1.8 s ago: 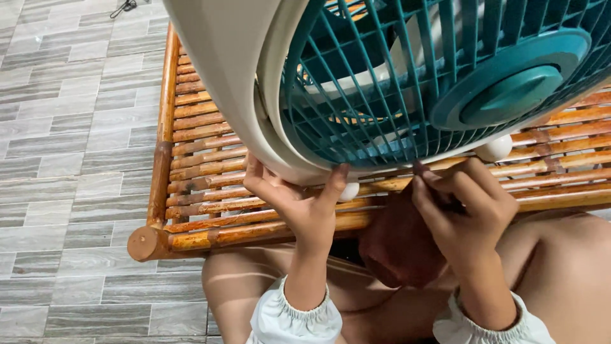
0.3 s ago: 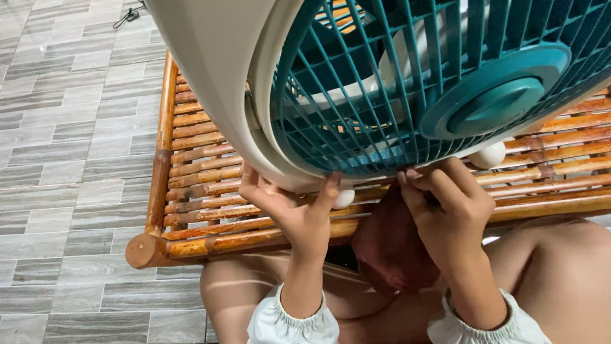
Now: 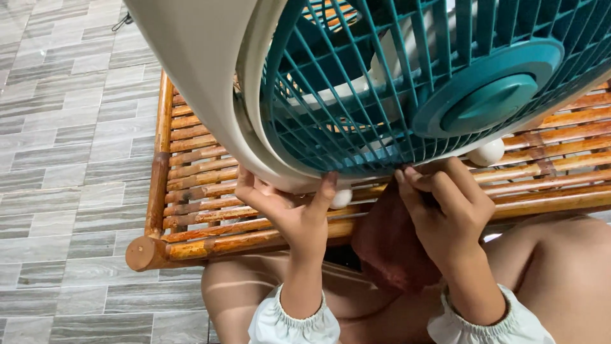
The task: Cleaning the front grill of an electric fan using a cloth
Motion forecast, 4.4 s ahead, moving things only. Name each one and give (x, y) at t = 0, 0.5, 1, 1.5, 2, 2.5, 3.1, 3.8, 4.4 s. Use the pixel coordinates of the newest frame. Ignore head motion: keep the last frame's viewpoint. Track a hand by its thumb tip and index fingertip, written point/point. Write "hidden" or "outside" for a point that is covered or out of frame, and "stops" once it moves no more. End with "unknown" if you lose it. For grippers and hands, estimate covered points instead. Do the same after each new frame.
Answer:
right hand: (404, 170)/(418, 187) (401, 170)/(413, 187) (400, 167)/(410, 176) (401, 173)/(411, 181) (411, 167)/(423, 182) (420, 176)/(444, 199) (412, 167)/(423, 178) (409, 169)/(422, 178) (413, 166)/(429, 185)

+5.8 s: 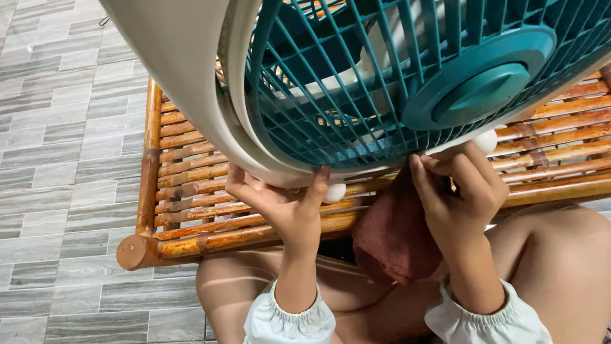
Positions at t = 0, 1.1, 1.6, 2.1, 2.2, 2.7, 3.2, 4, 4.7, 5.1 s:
dark red cloth: (393, 234) (400, 232) (405, 228) (404, 232) (408, 227) (406, 227) (400, 231) (391, 226) (393, 228) (397, 222)
right hand: (417, 156)/(434, 177) (416, 157)/(431, 167) (413, 152)/(427, 164) (417, 159)/(428, 166) (423, 155)/(445, 178) (425, 150)/(446, 172) (420, 153)/(432, 160) (414, 153)/(425, 172) stops

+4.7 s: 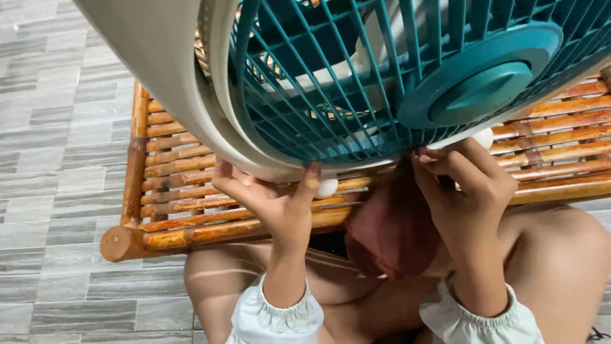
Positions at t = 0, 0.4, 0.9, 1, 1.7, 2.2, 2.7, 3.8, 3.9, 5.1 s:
dark red cloth: (391, 227) (396, 221) (406, 218) (405, 216) (416, 215) (414, 215) (403, 215) (398, 213) (398, 214) (410, 222)
right hand: (417, 154)/(427, 167) (418, 160)/(428, 168) (422, 156)/(434, 165) (422, 154)/(432, 162) (438, 162)/(458, 173) (437, 157)/(452, 158) (429, 152)/(447, 175) (418, 148)/(452, 141) (415, 150)/(446, 144) (456, 180)/(459, 170)

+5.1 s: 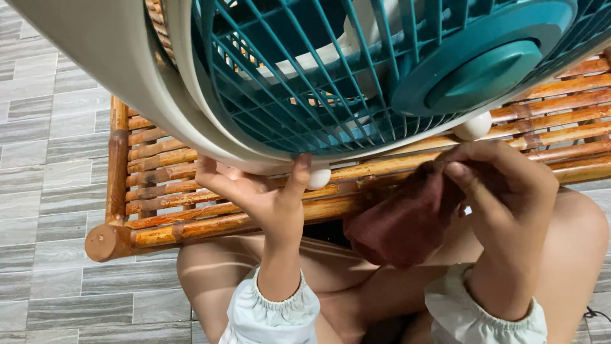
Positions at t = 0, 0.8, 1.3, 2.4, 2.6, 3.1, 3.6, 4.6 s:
dark red cloth: (405, 218) (412, 235) (466, 226) (355, 210) (357, 217) (340, 220) (405, 214) (406, 218)
left hand: (302, 162)/(207, 145) (316, 199)/(245, 186) (448, 308)/(440, 266) (367, 226)/(338, 220) (338, 220)/(322, 212) (363, 207)/(323, 213) (373, 233)/(374, 217) (379, 210)/(372, 195)
right hand: (452, 173)/(455, 161) (451, 215)/(469, 195) (532, 180)/(560, 197) (393, 240)/(380, 212) (444, 230)/(414, 195) (369, 239)/(353, 208) (451, 185)/(447, 173) (418, 251)/(439, 184)

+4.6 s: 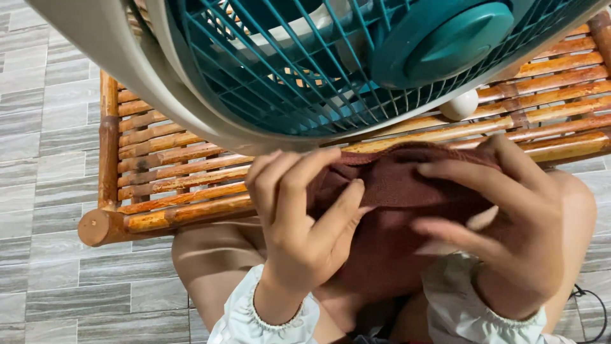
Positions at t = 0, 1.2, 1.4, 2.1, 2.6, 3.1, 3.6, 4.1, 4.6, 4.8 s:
dark red cloth: (396, 205) (380, 225) (347, 242) (374, 251) (355, 259) (346, 241) (356, 214) (364, 223) (409, 211) (409, 211)
left hand: (368, 198)/(360, 182) (378, 228)/(369, 218) (355, 241)/(338, 234) (355, 256)/(358, 260) (316, 259)/(330, 261) (332, 243)/(328, 232) (340, 206)/(300, 169) (352, 206)/(343, 192) (275, 154)/(159, 151) (301, 146)/(173, 135)
right hand: (409, 239)/(429, 171) (418, 223)/(409, 195) (384, 253)/(379, 242) (379, 294)/(348, 215) (390, 235)/(391, 257) (392, 250)/(373, 209) (353, 227)/(362, 170) (349, 225)/(348, 184) (425, 137)/(462, 143) (421, 131)/(451, 143)

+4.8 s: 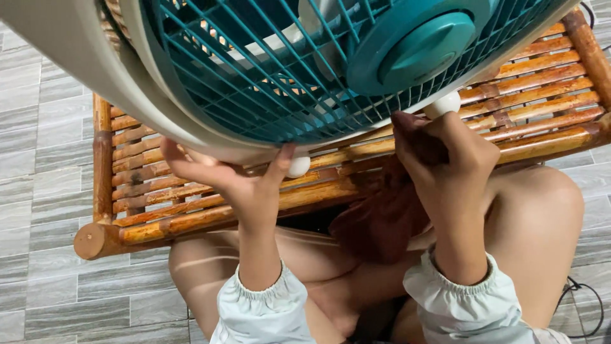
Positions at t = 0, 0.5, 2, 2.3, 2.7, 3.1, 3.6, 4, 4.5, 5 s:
dark red cloth: (390, 205) (389, 209) (414, 201) (415, 211) (392, 207) (376, 214) (380, 216) (383, 215) (385, 216) (379, 216)
right hand: (399, 130)/(425, 140) (390, 133)/(422, 106) (403, 147)/(411, 136) (400, 143)/(405, 128) (393, 127)/(399, 124) (383, 122)/(389, 135) (392, 126)/(401, 138) (392, 127)/(402, 135) (394, 125)/(401, 138) (398, 139)/(417, 146)

